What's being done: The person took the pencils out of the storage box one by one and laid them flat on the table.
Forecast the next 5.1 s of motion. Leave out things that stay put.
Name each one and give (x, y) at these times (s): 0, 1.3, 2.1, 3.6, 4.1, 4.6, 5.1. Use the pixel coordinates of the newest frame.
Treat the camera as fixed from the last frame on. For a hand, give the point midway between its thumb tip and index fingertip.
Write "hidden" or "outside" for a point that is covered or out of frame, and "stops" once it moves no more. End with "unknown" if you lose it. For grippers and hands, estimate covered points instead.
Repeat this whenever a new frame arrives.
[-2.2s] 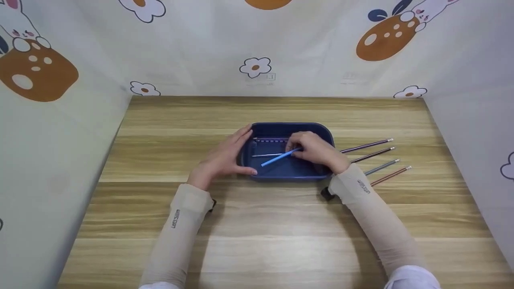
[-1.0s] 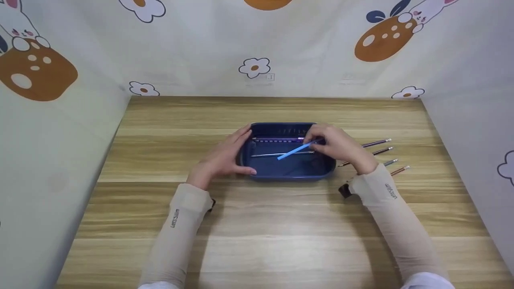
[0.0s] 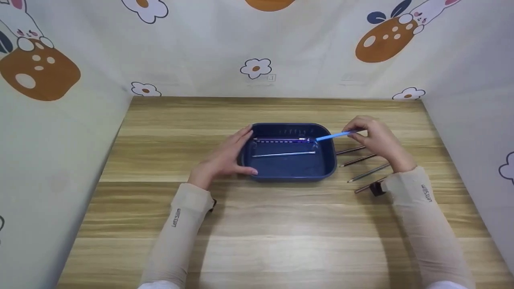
light blue pencil: (339, 135) (354, 136) (355, 136) hidden (357, 136) stops
right hand: (343, 136) (356, 137) (356, 137) (327, 137) (310, 147) (291, 155) (289, 155)

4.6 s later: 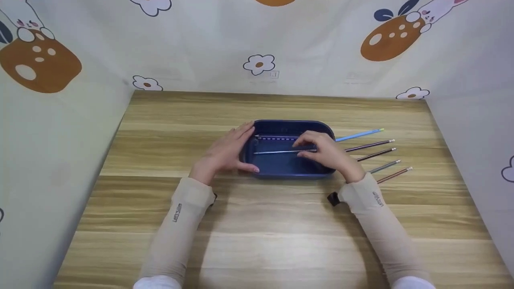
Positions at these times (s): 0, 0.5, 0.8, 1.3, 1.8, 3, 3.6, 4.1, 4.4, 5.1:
teal pencil: (285, 152) (285, 152) (285, 152) (286, 157) (283, 158) (321, 137) (347, 128) (351, 124) (348, 122) (351, 128)
right hand: (293, 153) (290, 153) (291, 155) (296, 155) (293, 157) (336, 144) (362, 135) (367, 132) (364, 129) (361, 129)

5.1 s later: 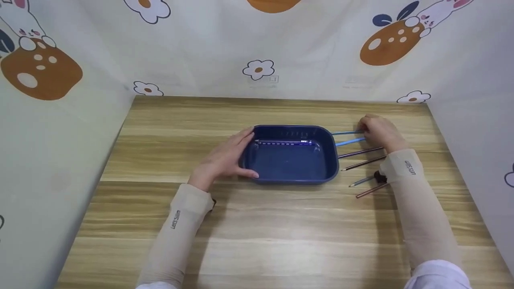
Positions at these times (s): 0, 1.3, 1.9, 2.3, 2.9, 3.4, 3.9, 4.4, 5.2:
right hand: (361, 133) (352, 130) (346, 135) (336, 139) (315, 145) (298, 149) (287, 151) (286, 150) (288, 154)

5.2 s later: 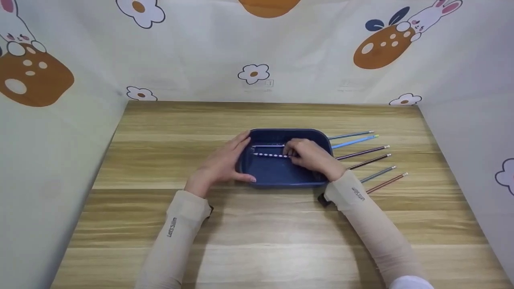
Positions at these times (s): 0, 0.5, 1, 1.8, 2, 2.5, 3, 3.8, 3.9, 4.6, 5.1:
purple pencil with white dots: (280, 156) (282, 153) (295, 149) (315, 134) (323, 134) (343, 127) (351, 125) (345, 128) (344, 128) (343, 131) (347, 143)
right hand: (285, 158) (287, 156) (300, 154) (316, 140) (323, 140) (344, 133) (350, 129) (346, 130) (346, 130) (342, 130) (330, 131)

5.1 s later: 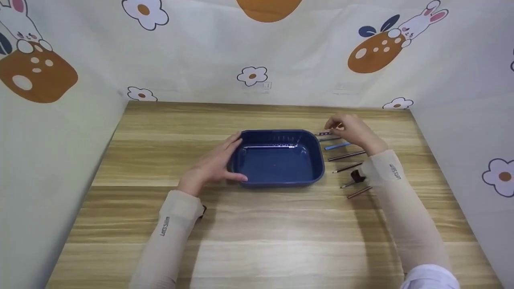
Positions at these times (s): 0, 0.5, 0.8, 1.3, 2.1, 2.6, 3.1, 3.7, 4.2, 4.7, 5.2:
dark purple pencil: (269, 146) (269, 146) (269, 146) (269, 146) (269, 146) (276, 159) (275, 158) (285, 144) (305, 138) (319, 131) (330, 127)
right hand: (325, 132) (307, 138) (292, 143) (273, 157) (271, 158) (277, 158) (277, 157) (290, 146) (309, 140) (324, 135) (335, 131)

